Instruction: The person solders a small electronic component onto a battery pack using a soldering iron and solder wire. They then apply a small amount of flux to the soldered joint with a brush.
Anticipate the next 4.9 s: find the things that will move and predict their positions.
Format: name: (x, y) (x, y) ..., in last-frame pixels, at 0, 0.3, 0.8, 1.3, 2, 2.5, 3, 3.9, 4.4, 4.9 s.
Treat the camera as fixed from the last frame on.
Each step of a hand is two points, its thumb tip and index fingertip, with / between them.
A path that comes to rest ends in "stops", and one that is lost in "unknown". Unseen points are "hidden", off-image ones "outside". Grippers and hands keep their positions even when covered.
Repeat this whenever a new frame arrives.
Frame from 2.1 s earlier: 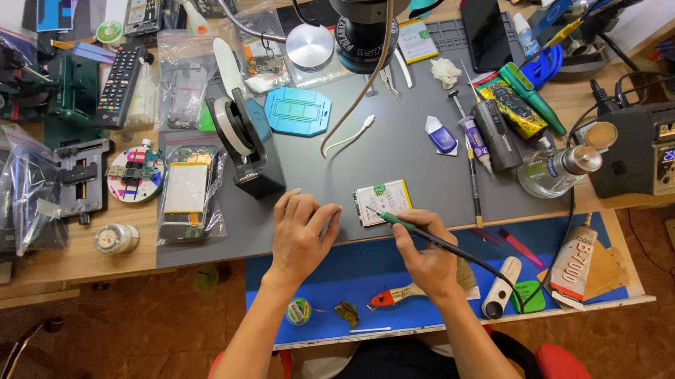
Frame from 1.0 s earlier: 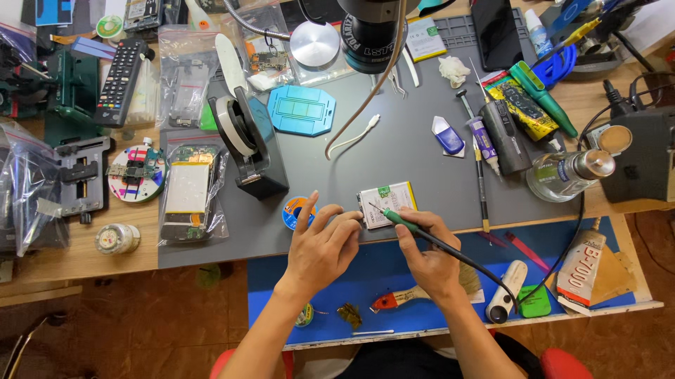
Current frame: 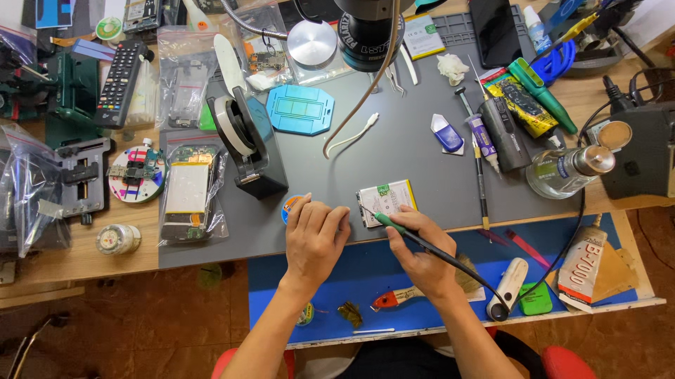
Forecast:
green and black soldering iron: (407, 233) (406, 233) (406, 234) (405, 234) (403, 236) (403, 236) (403, 237) (401, 239) (398, 240) (396, 241)
right hand: (389, 226)/(391, 216) (387, 227)/(390, 217) (388, 228)/(390, 218) (386, 228)/(390, 218) (388, 228)/(390, 219) (386, 228)/(389, 219) (387, 229)/(388, 220) (386, 231)/(387, 222) (384, 233)/(385, 225) (379, 236)/(379, 227)

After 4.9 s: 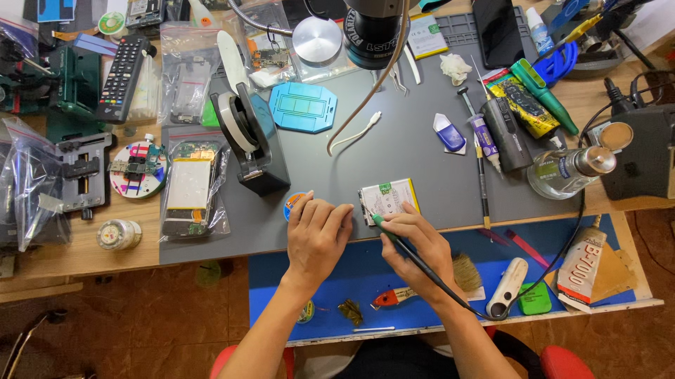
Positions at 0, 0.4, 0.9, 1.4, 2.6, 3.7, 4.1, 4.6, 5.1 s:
green and black soldering iron: (398, 239) (397, 241) (397, 240) (399, 241) (417, 226) (414, 216) stops
right hand: (381, 234)/(380, 225) (384, 237)/(379, 229) (383, 235)/(380, 228) (385, 234)/(382, 225) (399, 220)/(398, 204) (394, 212)/(391, 207) stops

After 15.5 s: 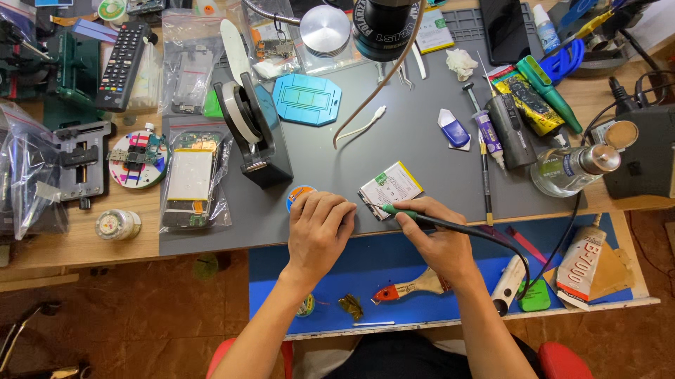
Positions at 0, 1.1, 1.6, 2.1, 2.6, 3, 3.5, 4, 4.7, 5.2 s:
green and black soldering iron: (418, 217) (418, 217) (417, 215) (417, 216) (418, 215) (416, 217) (416, 229) (391, 254) (427, 229) (419, 215)
left hand: (351, 206)/(352, 205) (349, 206)/(353, 203) (351, 208)/(354, 205) (356, 216)/(355, 217) (349, 220)/(349, 221) (349, 220)/(350, 221) (345, 217)/(346, 218) (332, 208)/(334, 208) (347, 204)/(347, 202) (352, 203)/(350, 200)
right hand: (395, 211)/(393, 203) (397, 211)/(394, 203) (398, 209)/(394, 203) (402, 207)/(395, 204) (400, 208)/(395, 204) (396, 210)/(391, 207) (400, 223)/(395, 214) (380, 253)/(373, 243) (414, 227)/(415, 214) (402, 211)/(402, 206)

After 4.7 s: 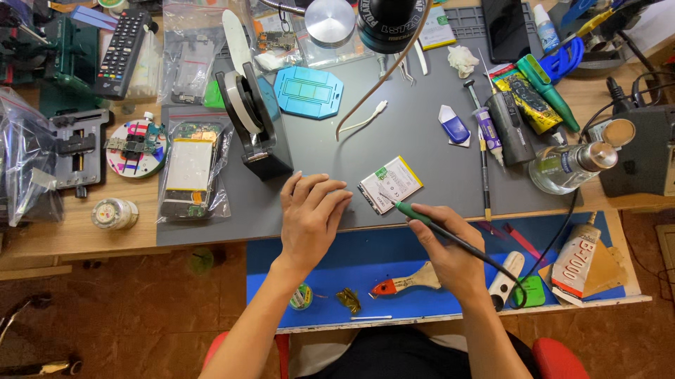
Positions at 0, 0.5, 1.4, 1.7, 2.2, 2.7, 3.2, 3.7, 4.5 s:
green and black soldering iron: (427, 222) (419, 209) (416, 210) (416, 211) (422, 204) (427, 179) (418, 171) (413, 173) (411, 172)
right hand: (414, 221)/(415, 208) (402, 205)/(402, 200) (398, 206)/(399, 199) (400, 206)/(400, 199) (405, 202)/(404, 194) (408, 178)/(406, 175) (406, 168)/(396, 175) (399, 172)/(392, 178) (395, 172)/(390, 178)

